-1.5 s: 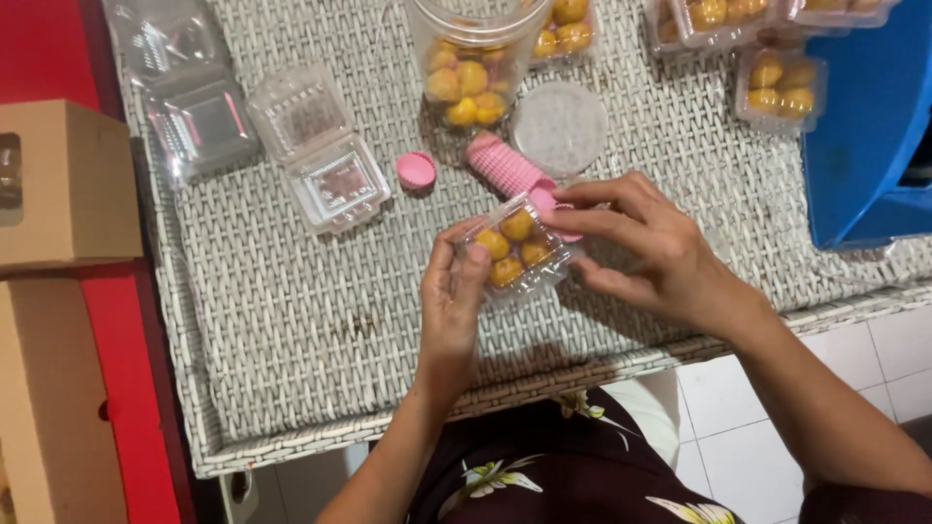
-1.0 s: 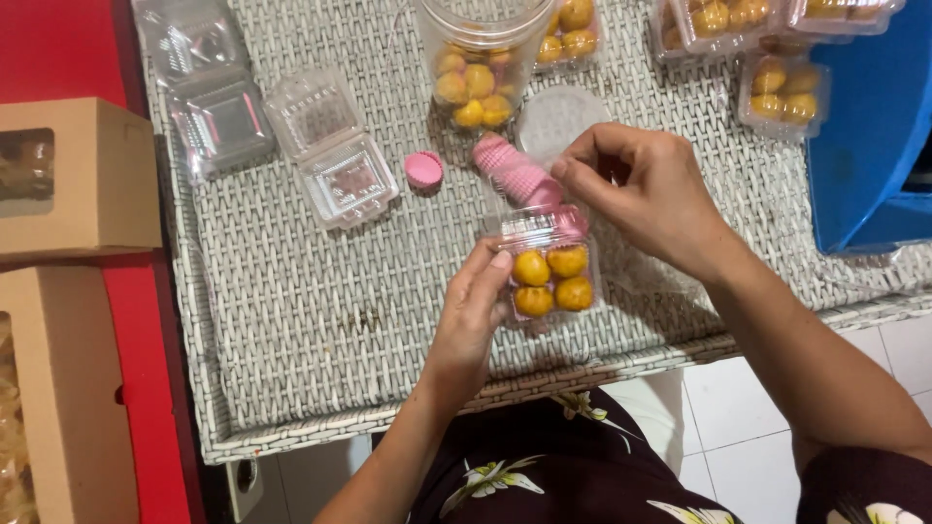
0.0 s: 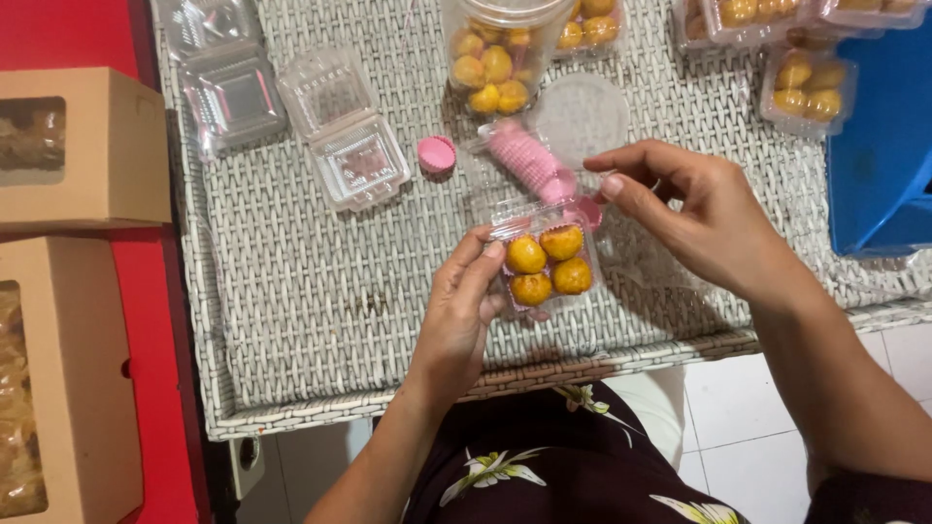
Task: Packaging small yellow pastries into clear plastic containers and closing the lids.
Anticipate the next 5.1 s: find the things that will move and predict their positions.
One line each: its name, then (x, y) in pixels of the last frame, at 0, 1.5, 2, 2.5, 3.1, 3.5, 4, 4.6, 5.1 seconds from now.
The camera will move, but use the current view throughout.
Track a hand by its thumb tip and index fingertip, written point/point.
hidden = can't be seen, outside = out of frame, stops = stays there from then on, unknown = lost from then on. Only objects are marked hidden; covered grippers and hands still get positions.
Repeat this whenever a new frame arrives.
clear plastic clamshell container: (536, 230) (493, 209) (496, 214) (497, 220) (500, 237) (485, 252) (474, 265) stops
yellow pastry in pink paper cup: (562, 240) (522, 216) (522, 208) (521, 205) (535, 228) (515, 255) (500, 267) (491, 272) (492, 275)
yellow pastry in pink paper cup: (572, 275) (545, 250) (551, 233) (552, 227) (560, 246) (532, 277) (505, 302) stops
yellow pastry in pink paper cup: (526, 255) (491, 240) (498, 240) (503, 241) (514, 260) (490, 275) (469, 291) stops
yellow pastry in pink paper cup: (532, 288) (507, 273) (522, 266) (529, 263) (539, 279) (507, 299) (482, 317) stops
left hand: (500, 249)/(512, 231) (464, 245)/(482, 218) (475, 255)/(482, 217) (481, 260)/(483, 222) (476, 266)/(480, 248) (457, 259)/(464, 238) (445, 249)/(451, 258) (430, 231)/(428, 270) (431, 232)/(419, 271)
right hand: (608, 190)/(587, 169) (587, 260)/(575, 241) (569, 262)/(584, 227) (580, 255)/(574, 212) (571, 270)/(566, 217) (552, 294)/(539, 248) (522, 296)/(504, 255) (504, 286)/(484, 258) (501, 290)/(500, 270)

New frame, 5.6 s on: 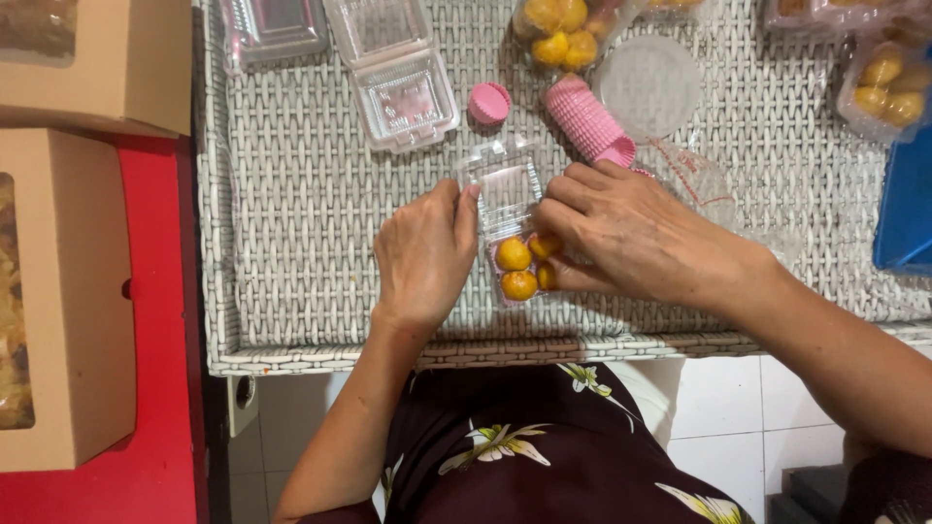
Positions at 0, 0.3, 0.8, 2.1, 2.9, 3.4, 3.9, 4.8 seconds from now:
yellow pastry in pink paper cup: (545, 245) (553, 240) (552, 194) (525, 180) (524, 169) stops
yellow pastry in pink paper cup: (546, 277) (546, 277) (546, 277) (546, 277) (546, 277) (546, 277) (550, 267) (573, 246)
left hand: (472, 189)/(455, 222) (473, 190)/(454, 223) (464, 190)/(453, 205) (515, 210)/(494, 205) (521, 203)/(493, 182) (501, 225)/(492, 213) (528, 292)/(512, 241) (524, 281)/(507, 232)
right hand: (538, 273)/(554, 237) (552, 271)/(564, 233) (564, 213)/(580, 195) (527, 201)/(529, 174) (526, 164)/(538, 162) (580, 223)/(567, 191) (549, 295)/(552, 252) (583, 263)/(584, 221)

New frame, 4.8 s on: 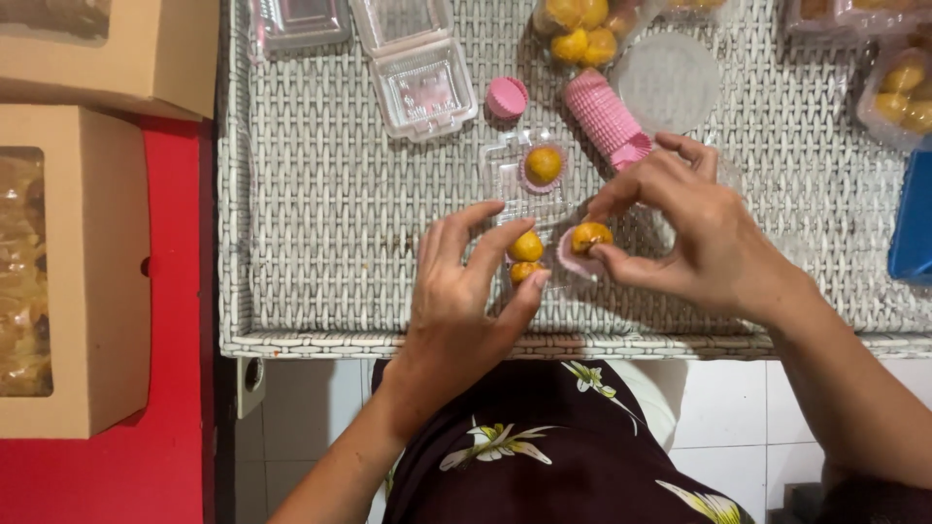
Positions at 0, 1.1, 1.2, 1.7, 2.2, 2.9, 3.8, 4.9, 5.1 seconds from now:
yellow pastry in pink paper cup: (588, 240) (572, 229) (572, 236) (575, 258) (565, 262) (525, 212) (518, 174) (502, 170) (502, 168)
left hand: (539, 273)/(524, 223) (541, 231)/(581, 203) (541, 235)/(578, 206) (577, 271)/(594, 219) (556, 265)/(550, 189) (516, 228)/(503, 170) (483, 206)/(505, 175) (491, 203)/(483, 219) (482, 206)/(475, 219)
right hand: (598, 258)/(601, 215) (567, 268)/(593, 238) (568, 281)/(590, 249) (580, 312)/(597, 268) (611, 270)/(605, 210) (534, 252)/(522, 181) (525, 201)/(514, 162) (493, 164)/(492, 161) (505, 195)/(495, 141)

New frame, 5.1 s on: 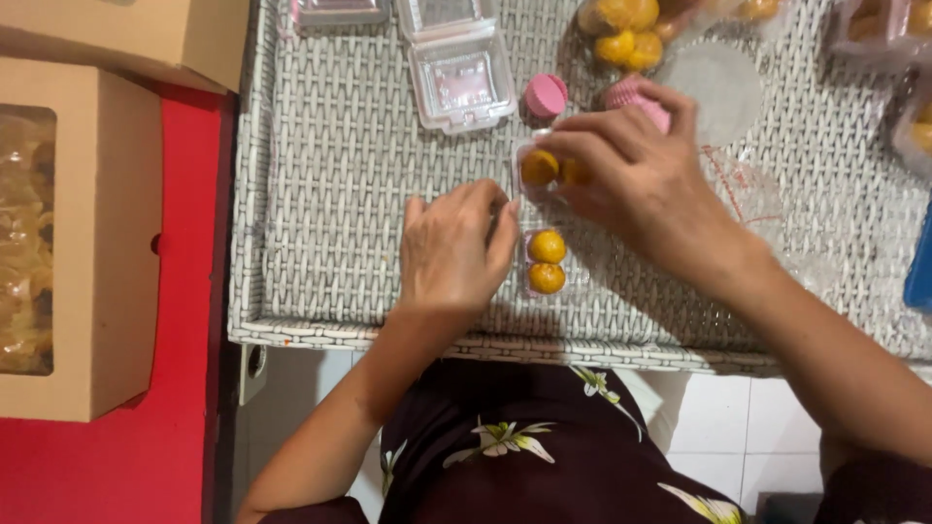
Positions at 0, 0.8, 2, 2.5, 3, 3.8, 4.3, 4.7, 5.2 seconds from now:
yellow pastry in pink paper cup: (546, 246) (544, 245) (568, 208) (551, 200) (558, 212) (561, 217) (551, 235) (550, 262) (555, 255)
left hand: (515, 206)/(504, 217) (553, 294)/(534, 251) (544, 260)/(533, 223) (541, 235)/(524, 193) (540, 234)/(532, 184) (544, 223)/(566, 191) (539, 234)/(568, 205) (546, 254)/(577, 230) (537, 243)/(570, 215)
right hand: (541, 196)/(542, 140) (545, 260)/(578, 227) (575, 215)/(584, 175) (543, 206)/(567, 199) (561, 236)/(574, 198) (572, 248)/(575, 203) (576, 267)/(566, 192) (557, 306)/(542, 229) (556, 286)/(548, 231)

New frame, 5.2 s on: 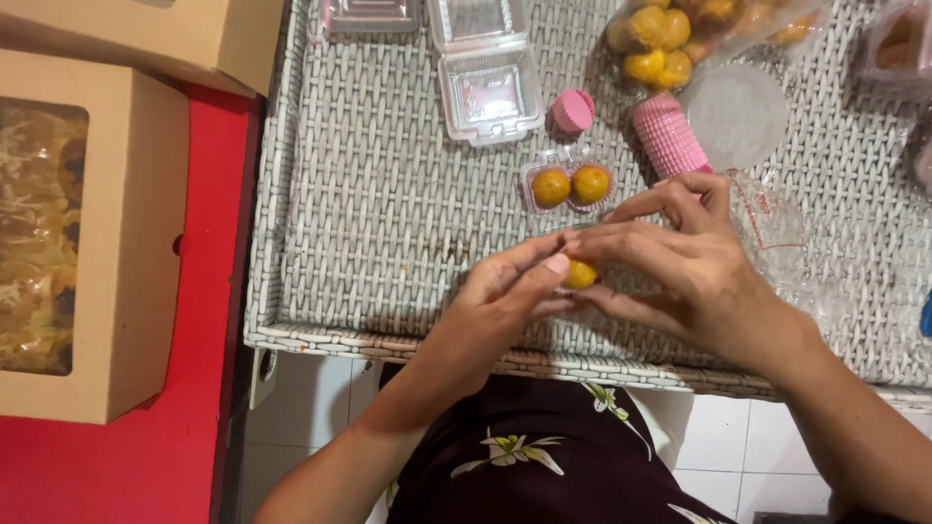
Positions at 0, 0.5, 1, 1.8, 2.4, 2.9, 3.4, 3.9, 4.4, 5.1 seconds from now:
yellow pastry in pink paper cup: (578, 272) (562, 226) (557, 221) (557, 216) (558, 215) (561, 216) (562, 214) (576, 224) (559, 216) (558, 214)
left hand: (569, 265)/(599, 235) (534, 234)/(527, 225) (552, 240)/(528, 213) (554, 241)/(530, 221) (545, 234)/(533, 217) (551, 241)/(536, 229) (543, 237)/(531, 230) (536, 242)/(532, 248) (547, 240)/(542, 247) (548, 232)/(551, 201)
right hand: (581, 305)/(578, 251) (568, 260)/(566, 211) (570, 253)/(561, 212) (573, 251)/(582, 214) (572, 247)/(581, 213) (571, 262)/(580, 210) (547, 243)/(565, 189) (565, 241)/(592, 202) (549, 246)/(564, 207) (570, 239)/(574, 207)

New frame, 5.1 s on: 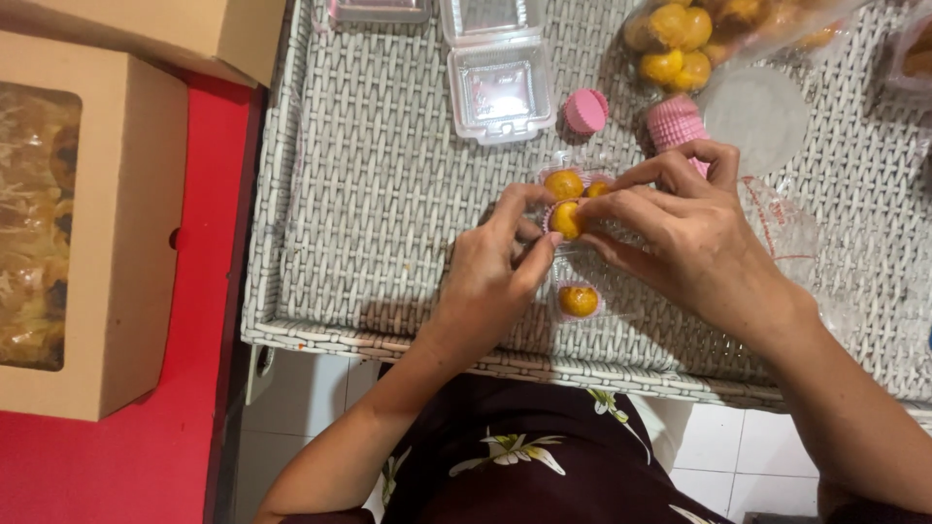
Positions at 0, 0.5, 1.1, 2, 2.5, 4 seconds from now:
left hand: (556, 237)/(560, 205) (546, 230)/(552, 227) (562, 249)/(555, 229) (550, 240)/(542, 247) (549, 242)/(535, 253) (553, 242)/(547, 249)
right hand: (578, 245)/(584, 213) (583, 222)/(593, 198) (573, 254)/(588, 205) (569, 244)/(588, 207) (572, 250)/(587, 221) (590, 243)/(595, 230)

